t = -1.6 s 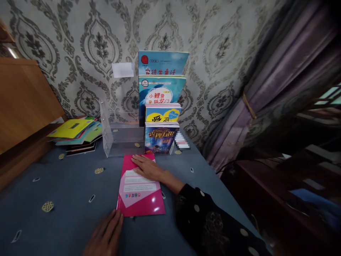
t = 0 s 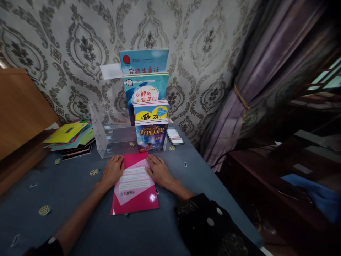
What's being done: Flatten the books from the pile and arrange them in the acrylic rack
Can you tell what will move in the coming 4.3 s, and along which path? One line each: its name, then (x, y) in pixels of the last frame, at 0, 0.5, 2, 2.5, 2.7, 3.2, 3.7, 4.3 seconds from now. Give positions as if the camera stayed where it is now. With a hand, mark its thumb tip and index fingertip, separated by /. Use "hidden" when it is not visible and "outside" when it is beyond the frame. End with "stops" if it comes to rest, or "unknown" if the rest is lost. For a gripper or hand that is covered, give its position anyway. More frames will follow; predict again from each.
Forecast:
pink children's picture book: (135, 182) (134, 183) (134, 203) (135, 211) (133, 215) (130, 193) (135, 203) (135, 203)
left hand: (123, 162)/(125, 158) (135, 160)/(138, 156) (135, 188)/(141, 176) (136, 205)/(143, 191) (133, 211)/(142, 205) (100, 183)/(109, 171) (119, 196)/(119, 180) (117, 183)/(118, 170)
right hand: (146, 168)/(145, 158) (146, 168)/(145, 158) (160, 235)/(145, 215) (154, 245)/(145, 235) (148, 244)/(146, 235) (153, 172)/(154, 186) (151, 180)/(146, 176) (152, 179)/(147, 177)

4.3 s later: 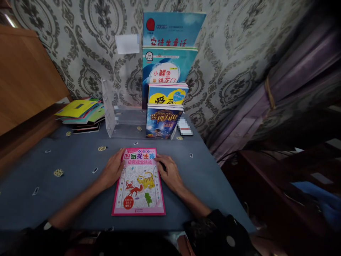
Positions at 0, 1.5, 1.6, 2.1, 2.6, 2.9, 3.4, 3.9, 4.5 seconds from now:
left hand: (123, 161)/(125, 149) (124, 160)/(128, 150) (124, 160)/(128, 150) (130, 160)/(133, 150) (134, 159)/(138, 150) (135, 158)/(140, 150) (140, 158)/(147, 150) (146, 156)/(152, 150) (149, 152)/(158, 146)

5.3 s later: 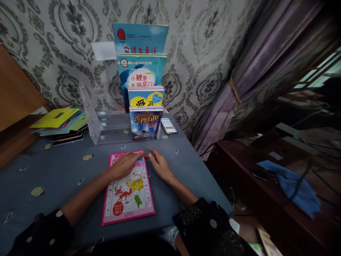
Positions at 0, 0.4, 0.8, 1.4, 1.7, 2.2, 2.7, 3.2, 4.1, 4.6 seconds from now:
left hand: (134, 161)/(145, 154) (134, 161)/(142, 152) (112, 153)/(116, 147) (111, 154)/(116, 148) (111, 156)/(116, 148) (110, 160)/(117, 151) (106, 166)/(113, 155) (103, 173)/(112, 162) (103, 188)/(112, 175) (115, 198)/(118, 176)
right hand: (149, 154)/(145, 150) (146, 155)/(141, 153) (143, 154)/(138, 152) (143, 156)/(137, 153) (142, 157)/(137, 153) (143, 159)/(137, 155) (144, 164)/(138, 160) (146, 170)/(138, 166) (149, 184)/(140, 177) (144, 188)/(139, 176)

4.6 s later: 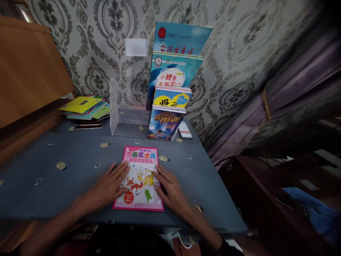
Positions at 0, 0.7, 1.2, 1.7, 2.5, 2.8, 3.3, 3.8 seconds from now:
left hand: (127, 188)/(131, 168) (135, 168)/(133, 155) (131, 159)/(135, 149) (132, 158)/(135, 149) (135, 156)/(141, 150) (138, 156)/(144, 149) (149, 158)/(152, 150) (159, 182)/(166, 171)
right hand: (156, 185)/(151, 172) (141, 177)/(138, 164) (135, 162)/(133, 150) (135, 161)/(138, 149) (141, 159)/(142, 149) (143, 159)/(148, 148) (152, 154)/(155, 144) (153, 152)/(153, 146)

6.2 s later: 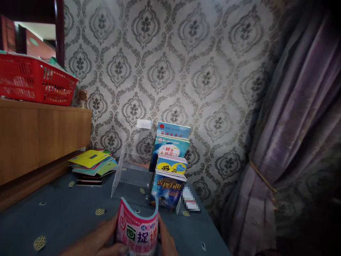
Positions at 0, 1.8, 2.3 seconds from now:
pink children's picture book: (137, 238) (140, 131) (143, 136)
left hand: (125, 248)/(135, 214) (133, 126)/(132, 125) (135, 130)/(136, 130)

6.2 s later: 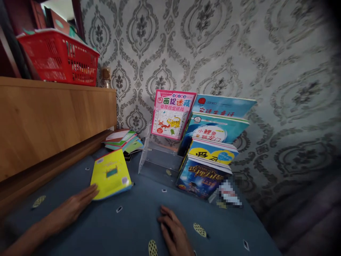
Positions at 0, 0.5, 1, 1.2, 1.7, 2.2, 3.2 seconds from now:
yellow book with red edge: (110, 174) (108, 203) (120, 227) (144, 235) (162, 242) (162, 243) (163, 245)
left hand: (86, 200)/(101, 192) (95, 200)/(98, 186) (114, 218)/(121, 197) (134, 221)/(139, 201) (156, 222)/(155, 200) (162, 212)/(158, 194) (162, 203)/(171, 194)
right hand: (163, 224)/(157, 222) (162, 225)/(156, 224) (164, 224)/(159, 216) (168, 223)/(164, 211) (179, 230)/(176, 212) (178, 229)/(176, 213) (166, 211)/(173, 197)

